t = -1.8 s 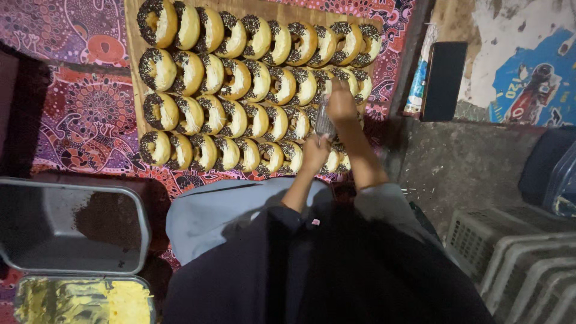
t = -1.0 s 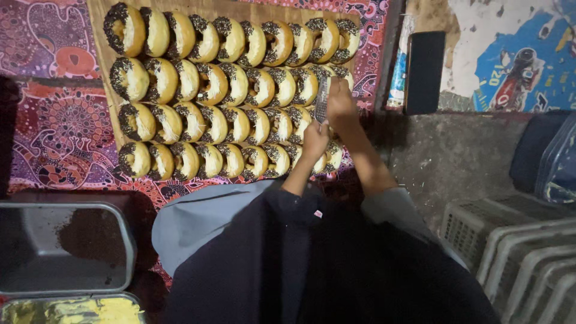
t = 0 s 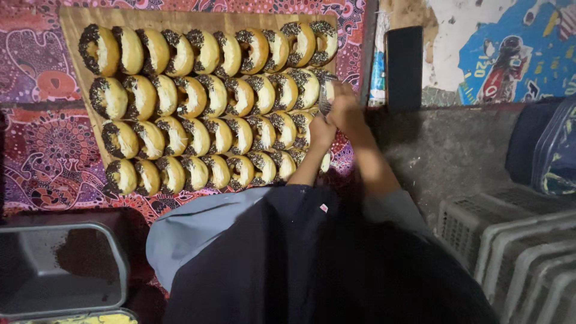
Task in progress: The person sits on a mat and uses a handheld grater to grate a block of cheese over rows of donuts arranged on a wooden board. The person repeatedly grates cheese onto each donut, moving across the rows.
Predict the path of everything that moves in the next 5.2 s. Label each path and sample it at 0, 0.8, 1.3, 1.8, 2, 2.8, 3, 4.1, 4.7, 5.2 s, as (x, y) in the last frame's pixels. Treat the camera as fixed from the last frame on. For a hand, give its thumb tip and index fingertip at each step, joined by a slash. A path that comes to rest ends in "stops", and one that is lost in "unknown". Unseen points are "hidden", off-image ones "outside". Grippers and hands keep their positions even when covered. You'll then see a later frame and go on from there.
metal hand grater: (326, 95) (306, 151) (151, 197) (113, 105) (118, 77) (140, 107) (141, 121) (127, 129) (34, 112) (5, 117)
block of cheese: (331, 91) (334, 89) (304, 121) (162, 97) (123, 84) (123, 63) (129, 64) (136, 108) (193, 124) (159, 108)
left hand: (331, 116)/(327, 121) (307, 173)/(308, 178) (171, 211)/(175, 220) (131, 126)/(140, 137) (136, 105)/(141, 110) (154, 128)/(158, 129) (154, 144)/(159, 147) (142, 157)/(146, 153) (51, 135)/(50, 134) (38, 142)/(39, 136)
right hand: (334, 103)/(336, 82) (330, 98)/(335, 82) (322, 137)/(306, 115) (164, 104)/(159, 86) (130, 94)/(123, 70) (124, 75)/(126, 51) (132, 70)/(133, 45) (147, 103)/(133, 100) (199, 124)/(193, 114) (167, 120)/(161, 98)

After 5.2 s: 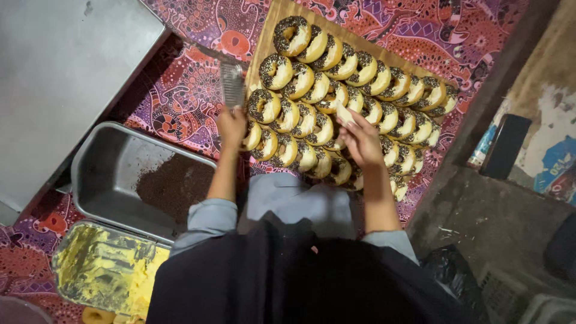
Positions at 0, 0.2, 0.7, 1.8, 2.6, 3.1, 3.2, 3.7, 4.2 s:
metal hand grater: (232, 86) (280, 95) (308, 96) (317, 93) (319, 121) (330, 99) (330, 99) (327, 133) (348, 103)
block of cheese: (345, 114) (330, 106) (335, 103) (333, 70) (349, 82) (338, 82) (338, 80) (350, 86) (360, 99)
left hand: (238, 109)/(238, 106) (281, 122)/(282, 122) (307, 117)/(309, 124) (325, 114)/(323, 111) (316, 140)/(317, 141) (336, 121)/(334, 123) (336, 122)/(334, 123) (328, 153)/(328, 155) (352, 126)/(348, 130)
right hand: (349, 123)/(346, 109) (340, 115)/(333, 101) (333, 105)/(335, 98) (325, 76)/(328, 71) (348, 82)/(349, 78) (338, 85)/(341, 78) (337, 84)/(340, 79) (351, 82)/(350, 79) (359, 92)/(361, 86)

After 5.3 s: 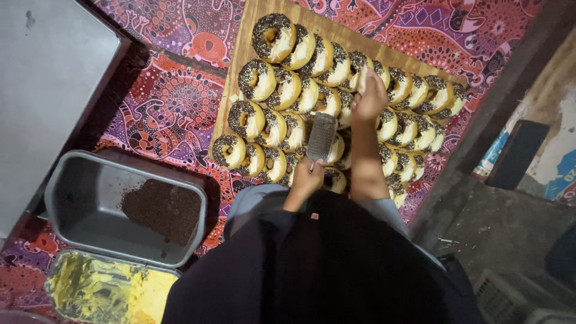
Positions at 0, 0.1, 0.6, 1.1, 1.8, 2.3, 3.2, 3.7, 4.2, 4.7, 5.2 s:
metal hand grater: (321, 137) (317, 136) (315, 123) (322, 93) (281, 165) (289, 306) outside outside (317, 200) (332, 114) (339, 121)
block of cheese: (363, 79) (364, 87) (356, 104) (349, 100) (331, 221) outside outside outside (357, 213) (347, 115) (351, 108)
left hand: (320, 159)/(318, 162) (318, 160)/(315, 162) (315, 148)/(316, 151) (320, 118)/(323, 122) (306, 214)/(303, 196) outside/(310, 321) outside outside (314, 218)/(316, 225) (331, 137)/(332, 144) (340, 141)/(346, 143)
right hand: (370, 73)/(367, 68) (372, 82)/(365, 80) (366, 98)/(358, 92) (358, 96)/(349, 89) (325, 222)/(328, 207) outside outside outside (362, 218)/(358, 200) (343, 113)/(348, 106) (349, 107)/(353, 105)

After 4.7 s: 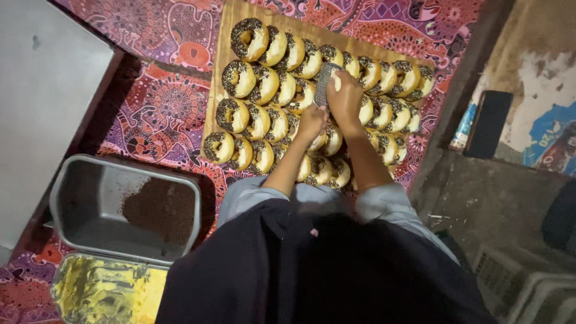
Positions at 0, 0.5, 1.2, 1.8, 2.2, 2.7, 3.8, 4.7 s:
metal hand grater: (324, 86) (330, 90) (330, 100) (340, 117) (353, 94) (345, 120) (364, 108) (303, 174)
block of cheese: (337, 81) (341, 78) (341, 77) (369, 91) (362, 83) (361, 86) (377, 82) (379, 103)
left hand: (323, 108)/(325, 114) (332, 109)/(337, 111) (333, 119)/(338, 119) (336, 141)/(340, 138) (352, 116)/(352, 119) (344, 140)/(345, 142) (368, 123)/(369, 125) (301, 198)/(303, 203)
right hand: (333, 79)/(337, 72) (339, 77)/(343, 75) (342, 77)/(345, 77) (370, 86)/(368, 84) (363, 80)/(363, 82) (363, 82)/(364, 86) (377, 83)/(383, 81) (388, 99)/(379, 99)

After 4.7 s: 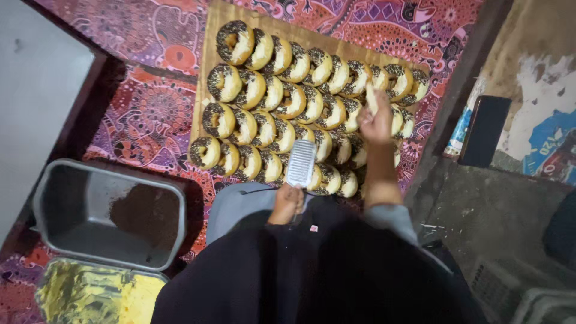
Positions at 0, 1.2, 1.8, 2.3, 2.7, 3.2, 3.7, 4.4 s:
metal hand grater: (301, 164) (233, 199) (234, 201) (211, 211) (206, 213) (162, 179) (152, 96) (154, 70)
block of cheese: (371, 97) (271, 240) (269, 251) (264, 249) (267, 256) (286, 242) (301, 219) (308, 191)
left hand: (299, 187)/(301, 191) (261, 231)/(249, 216) (260, 236)/(248, 219) (247, 252)/(237, 233) (243, 253)/(235, 236) (193, 192)/(185, 187) (180, 110)/(163, 109) (175, 83)/(166, 82)
right hand: (379, 93)/(371, 94) (276, 231)/(273, 237) (272, 241)/(269, 247) (268, 240)/(263, 246) (270, 244)/(267, 250) (286, 231)/(271, 230) (303, 209)/(291, 207) (313, 181)/(303, 178)

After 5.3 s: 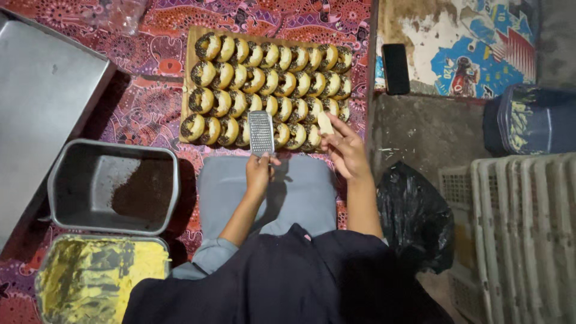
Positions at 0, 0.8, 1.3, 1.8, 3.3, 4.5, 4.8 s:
metal hand grater: (261, 133) (325, 85) (327, 76) (328, 76) (344, 97) (337, 78) (338, 72)
block of cheese: (325, 123) (336, 82) (331, 68) (334, 63) (363, 75) (342, 61) (356, 62)
left hand: (266, 153)/(269, 153) (326, 99)/(328, 106) (330, 94)/(330, 98) (333, 91)/(335, 91) (342, 111)/(344, 117) (340, 91)/(342, 93) (338, 89)/(341, 91)
right hand: (330, 136)/(328, 116) (333, 87)/(339, 76) (331, 78)/(331, 66) (333, 67)/(332, 62) (366, 79)/(366, 74) (345, 67)/(344, 56) (362, 66)/(359, 63)

